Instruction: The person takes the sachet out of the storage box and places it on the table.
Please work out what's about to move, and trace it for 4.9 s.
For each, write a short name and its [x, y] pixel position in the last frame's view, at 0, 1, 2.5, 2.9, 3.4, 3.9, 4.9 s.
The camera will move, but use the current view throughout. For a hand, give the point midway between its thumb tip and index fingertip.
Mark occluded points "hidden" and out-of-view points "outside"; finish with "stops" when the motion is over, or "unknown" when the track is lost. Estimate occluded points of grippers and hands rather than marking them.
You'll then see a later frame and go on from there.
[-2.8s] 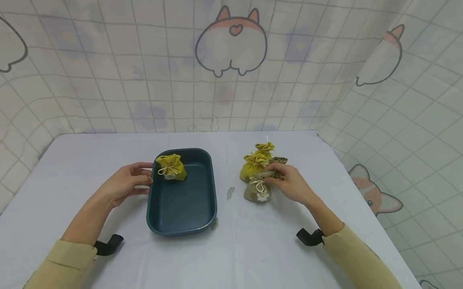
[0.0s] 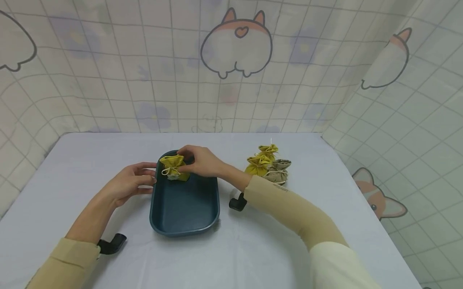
yellow drawstring sachet with white flower: [174, 169] [176, 167] [186, 162] [197, 163] [213, 163] [231, 166] [241, 179]
right hand: [179, 161] [175, 161] [188, 152] [198, 153] [215, 153] [234, 156] [243, 170]

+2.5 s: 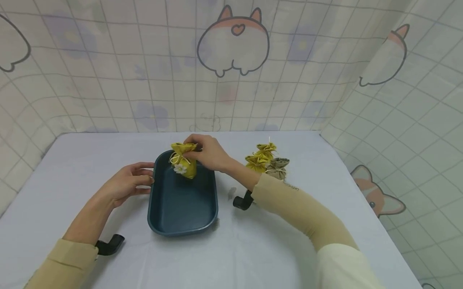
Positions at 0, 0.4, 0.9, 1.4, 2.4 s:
yellow drawstring sachet with white flower: [184, 161] [194, 163] [210, 162] [229, 165] [239, 179]
right hand: [185, 151] [196, 153] [213, 152] [232, 155] [241, 169]

